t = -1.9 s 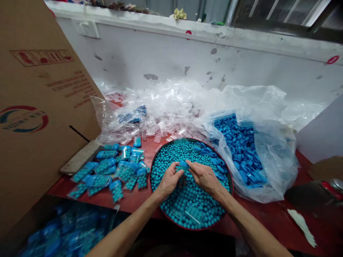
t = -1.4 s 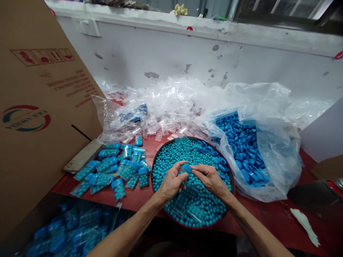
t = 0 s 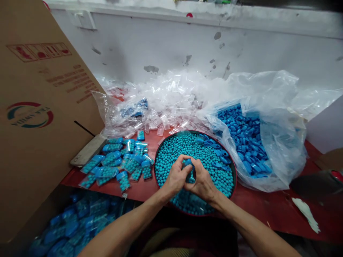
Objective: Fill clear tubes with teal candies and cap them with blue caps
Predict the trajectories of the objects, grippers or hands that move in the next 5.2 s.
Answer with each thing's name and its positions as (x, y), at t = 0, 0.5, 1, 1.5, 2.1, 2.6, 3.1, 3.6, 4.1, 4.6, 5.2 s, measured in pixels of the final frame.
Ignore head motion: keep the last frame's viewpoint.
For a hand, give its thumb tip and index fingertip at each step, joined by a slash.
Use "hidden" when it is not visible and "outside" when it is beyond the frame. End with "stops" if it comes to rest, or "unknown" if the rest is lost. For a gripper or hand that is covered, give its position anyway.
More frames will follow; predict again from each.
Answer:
clear candy tube: (189, 175) (143, 152) (154, 148) stops
blue cap: (188, 163) (147, 146) hidden hidden hidden hidden hidden hidden hidden hidden hidden
clear candy tube: hidden (189, 182) (190, 173) (191, 169) (192, 166) (191, 169) (190, 171) (189, 173) (193, 171) (190, 173) (164, 161)
blue cap: hidden hidden hidden hidden (213, 164) (195, 159) (193, 161) (192, 163) (193, 159) (190, 160) (167, 152)
left hand: (193, 166)/(193, 161) (149, 149)/(146, 141) (188, 168)/(189, 160) (193, 163)/(191, 164) (196, 159)/(195, 157) (197, 164)/(197, 156) (196, 164)/(196, 155) (195, 166)/(193, 159) (197, 162)/(196, 156) (196, 162)/(196, 157) (172, 153)/(170, 147)
right hand: (184, 179)/(188, 158) (197, 188)/(191, 174) (195, 174)/(194, 170) (193, 169)/(196, 167) (217, 165)/(217, 166) (201, 163)/(196, 157) (201, 165)/(194, 162) (203, 158)/(199, 149) (188, 179)/(193, 153) (186, 184)/(190, 154) (191, 188)/(190, 162)

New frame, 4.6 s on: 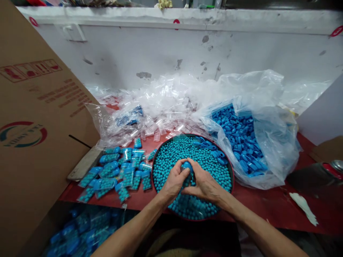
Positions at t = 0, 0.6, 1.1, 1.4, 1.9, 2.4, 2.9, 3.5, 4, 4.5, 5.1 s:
clear candy tube: (188, 178) (162, 168) (142, 170) stops
blue cap: (186, 166) (164, 160) (145, 162) stops
clear candy tube: (196, 207) (196, 207) (196, 200) (197, 180) (185, 175) (185, 174) (182, 171) (183, 172) (185, 172) (185, 176) (182, 176)
blue cap: hidden hidden hidden hidden hidden hidden hidden (199, 165) (189, 163) (186, 166) (183, 167)
left hand: (191, 168)/(191, 163) (167, 161)/(166, 155) (192, 200)/(197, 185) (198, 181)/(202, 177) (189, 170)/(189, 167) (192, 169)/(190, 168) (185, 166)/(183, 165) (187, 167)/(185, 164) (188, 169)/(187, 162) (190, 172)/(188, 162) (187, 169)/(186, 163)
right hand: (184, 191)/(185, 160) (189, 194)/(186, 168) (199, 203)/(196, 196) (197, 172)/(197, 182) (200, 169)/(199, 173) (189, 165)/(189, 171) (198, 151)/(196, 146) (199, 168)/(199, 164) (193, 168)/(189, 163) (193, 168)/(187, 166) (195, 164)/(191, 156)

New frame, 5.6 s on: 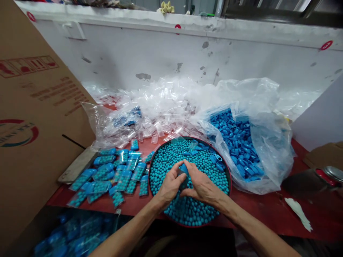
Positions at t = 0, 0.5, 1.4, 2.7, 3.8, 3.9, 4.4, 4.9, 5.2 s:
clear candy tube: (181, 206) (181, 206) (181, 206) (184, 182) (177, 176) (177, 174) (178, 179) stops
left hand: (188, 174)/(187, 162) (188, 171)/(187, 167) (169, 182)/(174, 175) (183, 183)/(187, 181) (178, 173)/(177, 172) (177, 173)/(177, 171) (183, 176)/(183, 171) (184, 175)/(187, 168) (186, 179)/(186, 171)
right hand: (182, 193)/(183, 162) (178, 187)/(180, 163) (190, 188)/(185, 178) (188, 184)/(190, 184) (188, 175)/(188, 173) (191, 173)/(190, 172) (185, 172)/(181, 168) (186, 168)/(182, 165) (186, 169)/(182, 166)

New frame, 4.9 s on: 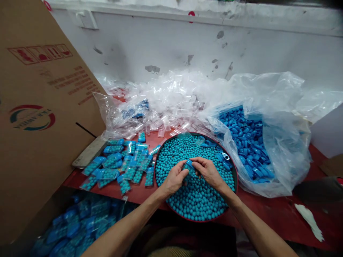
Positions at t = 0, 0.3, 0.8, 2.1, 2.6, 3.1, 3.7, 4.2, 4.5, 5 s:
clear candy tube: (187, 173) (187, 173) (186, 177) (186, 179) (187, 180) (185, 182) hidden hidden hidden hidden
blue cap: (189, 163) (188, 163) (186, 170) (188, 171) (186, 168) (184, 170) hidden hidden hidden hidden
clear candy tube: hidden hidden hidden (185, 137) (185, 137) (185, 137) (185, 137) (186, 140) (187, 154) (182, 161)
left hand: (190, 171)/(192, 163) (191, 174)/(192, 167) (193, 179)/(189, 162) (191, 178)/(192, 167) (191, 172)/(191, 164) (189, 175)/(189, 170) (153, 138)/(152, 131) (184, 146)/(186, 139) (181, 163)/(188, 155) (178, 160)/(182, 156)
right hand: (192, 164)/(187, 161) (192, 165)/(188, 161) (191, 169)/(186, 165) (196, 168)/(195, 158) (184, 188)/(187, 161) (179, 191)/(183, 166) (188, 136)/(186, 128) (189, 139)/(187, 140) (195, 153)/(194, 153) (197, 160)/(196, 155)

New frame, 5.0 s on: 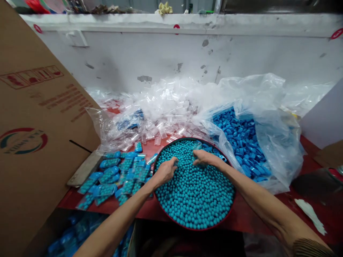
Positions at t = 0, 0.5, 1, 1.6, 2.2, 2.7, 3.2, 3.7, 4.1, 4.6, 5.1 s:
clear candy tube: (179, 167) (183, 158) (180, 161) (177, 155) (193, 189) (192, 187) (191, 198) (194, 201) stops
clear candy tube: (197, 146) (197, 146) (197, 146) (197, 146) (197, 146) (197, 146) (197, 146) (197, 146) (197, 144) (187, 180) (186, 174)
left hand: (176, 166)/(179, 162) (181, 160)/(184, 155) (192, 200)/(202, 186) (187, 193)/(188, 189) (186, 192)/(189, 190) (187, 192)/(189, 189) (182, 200)/(187, 196) (179, 198)/(189, 199) (177, 190)/(183, 187) (178, 186)/(183, 174) (187, 177)/(188, 170)
right hand: (195, 165)/(193, 159) (195, 168)/(194, 169) (195, 182)/(196, 184) (179, 159)/(174, 155) (197, 186)/(199, 187) (198, 187)/(195, 183) (200, 213)/(193, 196) (195, 165)/(191, 157) (196, 145)/(193, 144) (189, 174)/(186, 176) (188, 171)/(189, 174)

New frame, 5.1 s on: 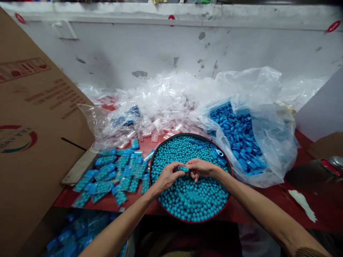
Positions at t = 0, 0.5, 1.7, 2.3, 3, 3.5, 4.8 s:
clear candy tube: (183, 170) (181, 173) (177, 170) (176, 172) (181, 174) (185, 179) (187, 183)
blue cap: hidden hidden hidden (189, 153) (184, 164) (188, 169) (185, 169)
left hand: (184, 173)/(186, 166) (169, 178)/(178, 166) (180, 168)/(181, 166) (181, 169)/(182, 164) (185, 170)/(184, 158) (191, 178)/(189, 161) (190, 171)/(189, 166)
right hand: (186, 167)/(186, 170) (183, 168)/(181, 169) (202, 161)/(201, 164) (184, 157)/(182, 152) (190, 164)/(187, 163) (193, 170)/(190, 170) (183, 189)/(181, 162)

